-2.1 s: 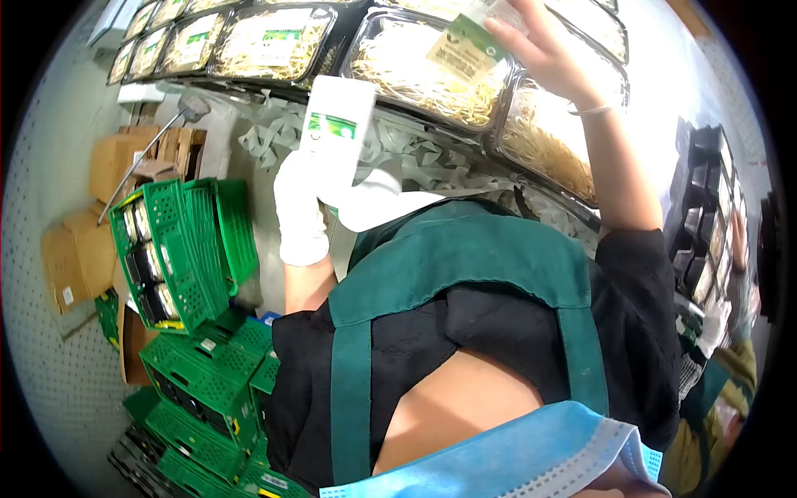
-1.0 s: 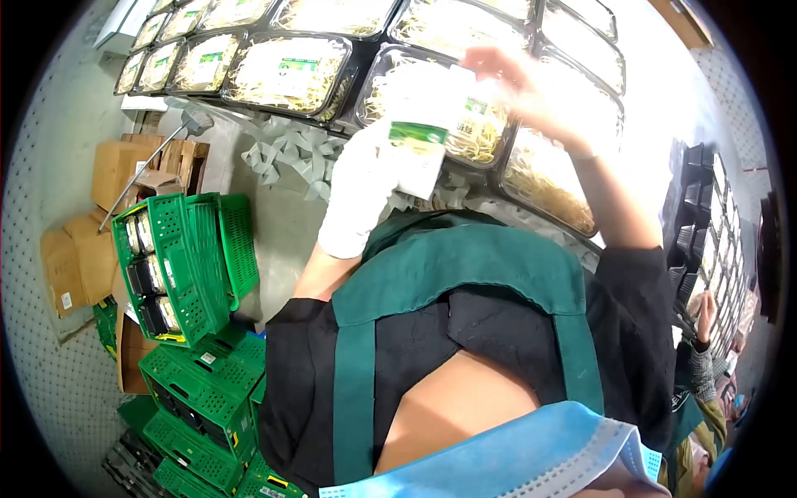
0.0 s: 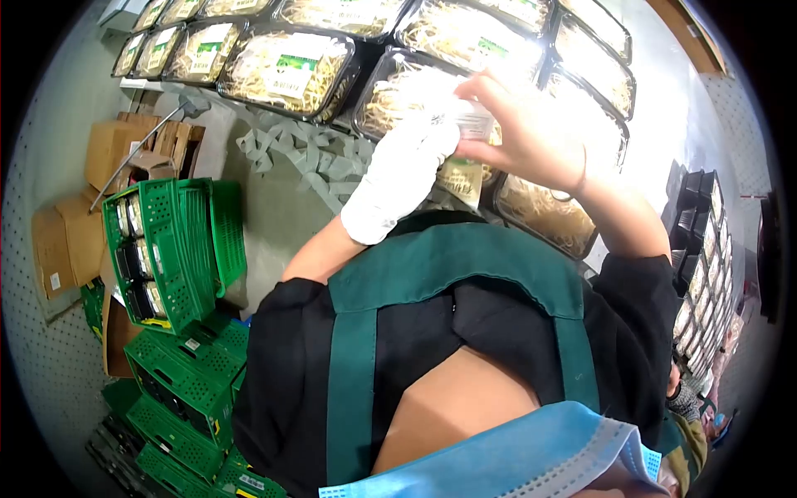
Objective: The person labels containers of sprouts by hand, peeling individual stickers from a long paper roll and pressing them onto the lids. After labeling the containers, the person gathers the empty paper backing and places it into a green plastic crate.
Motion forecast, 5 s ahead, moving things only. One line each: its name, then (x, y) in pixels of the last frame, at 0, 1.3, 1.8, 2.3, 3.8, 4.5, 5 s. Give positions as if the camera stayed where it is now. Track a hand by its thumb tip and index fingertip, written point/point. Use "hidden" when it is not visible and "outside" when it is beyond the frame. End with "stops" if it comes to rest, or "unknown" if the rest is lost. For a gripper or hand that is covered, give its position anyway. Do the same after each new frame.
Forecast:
long paper strip of stickers: (463, 156) (465, 132) (571, 311) (539, 290) (582, 248) (641, 278) (618, 252)
green and white sticker: (466, 152) outside hidden hidden hidden hidden outside
green and white sticker: hidden (484, 110) (557, 279) (590, 213) hidden (595, 216) (595, 216)
green and white sticker: hidden hidden hidden (520, 234) (599, 139) stops
green and white sticker: hidden hidden hidden hidden (642, 94) (619, 86) (619, 86)
green and white sticker: hidden hidden hidden hidden (598, 224) (643, 270) (595, 15)
left hand: (446, 134)/(458, 121) (442, 153)/(444, 120) (562, 302)/(559, 287) (527, 304)/(522, 281) (571, 268)/(572, 245) (634, 266)/(630, 250) (624, 269)/(611, 244)
right hand: (462, 139)/(469, 96) (523, 13)/outside (592, 281)/(598, 267) (603, 253)/(620, 211) (658, 86)/(657, 70) (654, 265)/(654, 261) (596, 15)/(600, 2)

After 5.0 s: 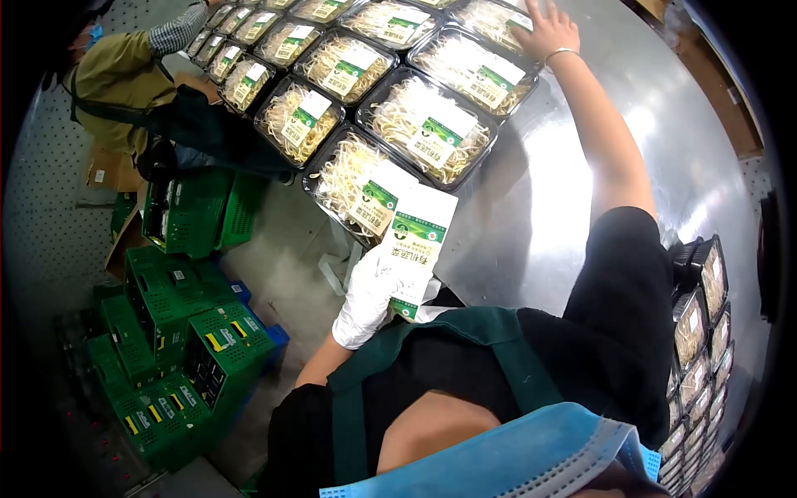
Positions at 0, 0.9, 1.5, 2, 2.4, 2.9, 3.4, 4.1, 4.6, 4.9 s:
long paper strip of stickers: (412, 249) (495, 395) (583, 367) (623, 383) (615, 351) (640, 353) (645, 328) (650, 324) (675, 341) (634, 340)
green and white sticker: (417, 230) (496, 397) (643, 325) stops
green and white sticker: hidden hidden (591, 354) (626, 371) (671, 283) stops
green and white sticker: hidden hidden hidden hidden (606, 311) (629, 313) (680, 221) stops
green and white sticker: hidden hidden hidden hidden hidden hidden (659, 310) (683, 159) hidden hidden
green and white sticker: hidden hidden hidden hidden hidden hidden hidden (656, 311) (685, 325) (726, 274)
left hand: (409, 267)/(413, 241) (495, 404)/(513, 364) (577, 369)/(579, 355) (617, 374)/(619, 363) (612, 360)/(613, 343) (633, 351)/(641, 337) (631, 348)/(631, 337) (643, 337)/(643, 331) (673, 346)/(680, 331) (641, 334)/(641, 316)
right hand: (512, 23)/(528, 10) (505, 400)/(512, 394) (644, 322)/(660, 307) (648, 371)/(651, 364) (672, 275)/(687, 263) (668, 336)/(670, 330) (683, 301)/(689, 280) (690, 151)/(688, 142) (671, 353)/(674, 353) (733, 276)/(739, 266)

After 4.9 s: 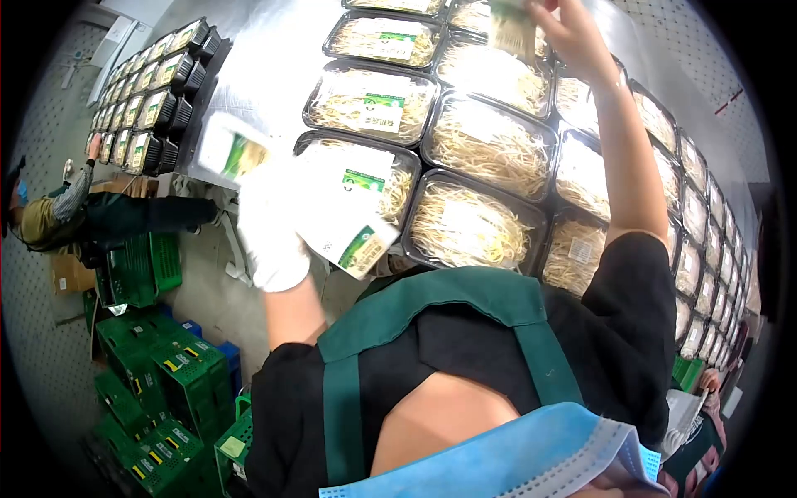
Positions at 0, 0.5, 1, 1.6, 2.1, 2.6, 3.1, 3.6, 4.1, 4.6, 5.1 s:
long paper strip of stickers: (299, 199) (317, 279) (375, 255) (428, 264) (434, 320) (438, 375) (446, 387) (501, 359) (467, 293) (453, 327) (421, 331)
green and white sticker: (237, 154) (313, 275) (371, 255) (518, 74) (527, 199) hidden hidden hidden hidden hidden hidden
green and white sticker: hidden hidden hidden (417, 287) (432, 328) (441, 373) (445, 389) (501, 359) (521, 148) hidden hidden
green and white sticker: hidden hidden hidden hidden hidden hidden hidden hidden (463, 307) (452, 332) (561, 176)
left hand: (266, 178)/(273, 159) (316, 292)/(310, 269) (364, 259)/(361, 239) (420, 292)/(417, 282) (415, 323)/(413, 302) (425, 358)/(422, 344) (434, 377)/(442, 370) (495, 351)/(499, 337) (457, 322)/(454, 307) (439, 338)/(441, 328) (410, 337)/(409, 330)
right hand: (524, 11)/outside (503, 29)/(510, 14) (370, 26)/(370, 18) (523, 61)/(523, 50) (444, 317)/(445, 291) (449, 365)/(457, 350) (474, 376)/(482, 359) (502, 359)/(512, 341) (528, 157)/(530, 144) (489, 252)/(493, 226) (566, 201)/(578, 174)

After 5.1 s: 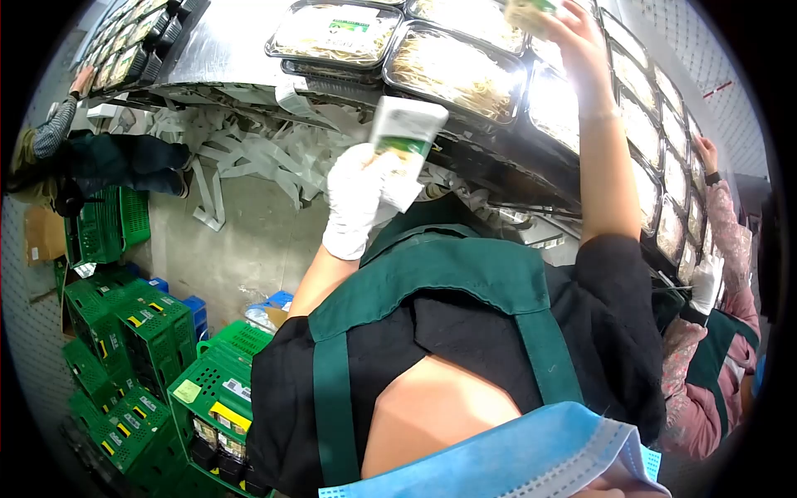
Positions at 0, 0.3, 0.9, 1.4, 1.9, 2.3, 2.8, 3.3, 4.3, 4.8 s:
long paper strip of stickers: (402, 152) (317, 123) (498, 173) (400, 171) (519, 201) (563, 186) (606, 248) (598, 176) (607, 163) (572, 127)
green and white sticker: (530, 12) (494, 20) stops
green and white sticker: (403, 146) (310, 114) (489, 171) (476, 78) stops
green and white sticker: hidden hidden hidden (394, 160) (510, 180) (587, 133) stops
green and white sticker: hidden hidden hidden hidden hidden (530, 163) hidden hidden (589, 69) (589, 69)
green and white sticker: hidden hidden hidden hidden hidden hidden (605, 250) (597, 180) (609, 160) hidden
left hand: (390, 159)/(388, 154) (313, 130)/(310, 119) (483, 159)/(481, 134) (391, 181)/(387, 158) (507, 203)/(502, 187) (544, 183)/(539, 174) (607, 216)/(603, 207) (594, 164)/(589, 139) (601, 153)/(600, 140) (570, 135)/(556, 115)
right hand: (537, 17)/(544, 9) (496, 19)/outside (525, 157)/(518, 145) (481, 69)/(487, 41) (566, 155)/(568, 144) (607, 136)/(616, 110) (640, 126)/(639, 121) (605, 168)/(599, 160) (624, 130)/(623, 122) (602, 47)/(598, 32)

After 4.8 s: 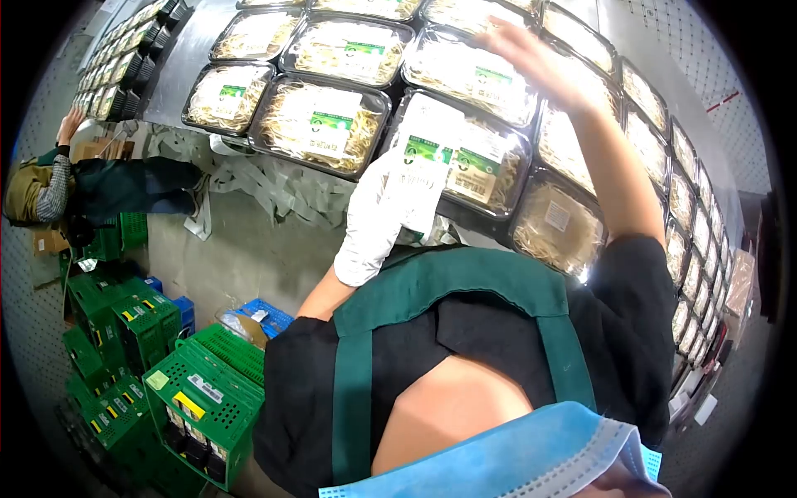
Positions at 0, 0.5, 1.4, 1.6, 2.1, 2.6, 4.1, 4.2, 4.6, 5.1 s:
long paper strip of stickers: (421, 168) (451, 159) (576, 277) (576, 250) (451, 347) (464, 410) (559, 396) (574, 401) (583, 401) (573, 402)
green and white sticker: (426, 151) (502, 11) hidden hidden hidden hidden hidden hidden hidden hidden
green and white sticker: hidden hidden (576, 274) (633, 71) (604, 64) hidden hidden hidden hidden hidden
left hand: (407, 181)/(405, 156) (446, 181)/(450, 171) (562, 269)/(562, 255) (568, 283)/(568, 272) (470, 342)/(448, 325) (473, 444)/(463, 426) (510, 415)/(512, 404) (543, 414)/(548, 404) (580, 394)/(581, 382) (575, 398)/(574, 384)
right hand: (486, 50)/(492, 30) (527, 13)/(525, 3) (602, 240)/(605, 238) (646, 69)/(645, 64) (601, 71)/(608, 47) (499, 371)/(493, 362) (628, 361)/(622, 351) (621, 383)/(616, 374) (599, 405)/(600, 393) (589, 395)/(592, 389)

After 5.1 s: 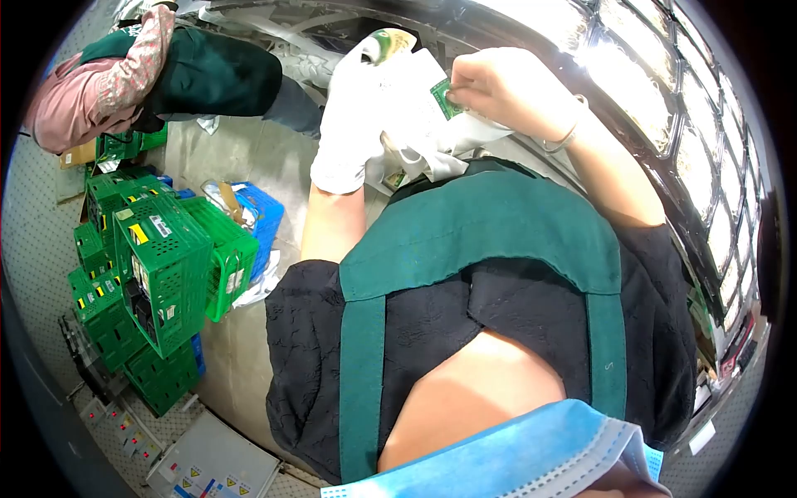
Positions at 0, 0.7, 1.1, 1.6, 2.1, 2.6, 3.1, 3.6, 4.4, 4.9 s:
long paper strip of stickers: (417, 106) (395, 111) (389, 104) (399, 76) (404, 77) (346, 81) (353, 29) (334, 29) (319, 34) (312, 31)
green and white sticker: hidden hidden hidden (457, 62) (438, 98) (426, 50) outside outside outside hidden
left hand: (400, 72)/(402, 54) (376, 70)/(389, 55) (343, 64)/(346, 48) (401, 66)/(417, 47) (459, 122)/(442, 48) (404, 109)/(398, 65) (336, 45)/(321, 9) (318, 29)/(300, 15) (304, 26)/(297, 19) (296, 36)/(282, 11)
right hand: (454, 92)/(464, 86) (472, 122)/(455, 102) (493, 124)/(476, 114) (464, 50)/(452, 35) (440, 76)/(426, 68) (403, 124)/(388, 109) outside outside outside outside

